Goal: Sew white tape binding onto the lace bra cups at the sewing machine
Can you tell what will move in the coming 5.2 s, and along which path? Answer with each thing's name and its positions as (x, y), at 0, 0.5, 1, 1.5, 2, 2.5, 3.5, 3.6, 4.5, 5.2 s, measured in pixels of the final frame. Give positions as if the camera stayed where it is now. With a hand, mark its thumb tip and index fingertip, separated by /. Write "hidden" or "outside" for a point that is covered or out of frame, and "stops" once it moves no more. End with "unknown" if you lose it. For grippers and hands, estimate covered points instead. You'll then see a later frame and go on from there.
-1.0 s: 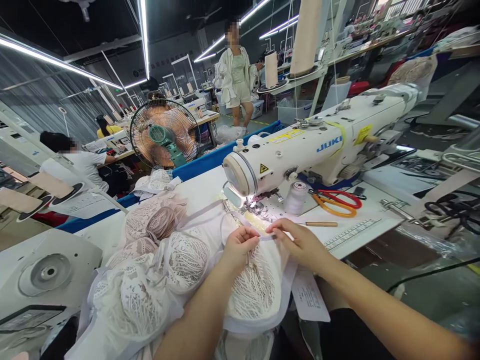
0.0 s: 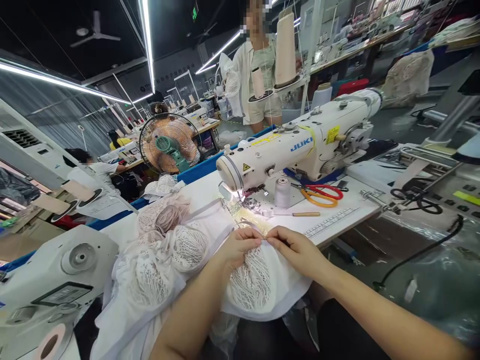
white lace bra: (259, 278) (327, 343) outside outside outside outside outside outside outside outside
left hand: (264, 243)/(262, 241) (307, 294)/(300, 291) outside/(324, 341) outside outside outside/(297, 359) outside outside outside outside
right hand: (269, 239)/(268, 244) (313, 289)/(307, 296) (341, 336)/(333, 338) outside (314, 352)/(313, 355) (295, 351)/(291, 353) (312, 325)/(311, 325) (326, 326)/(324, 321) outside outside

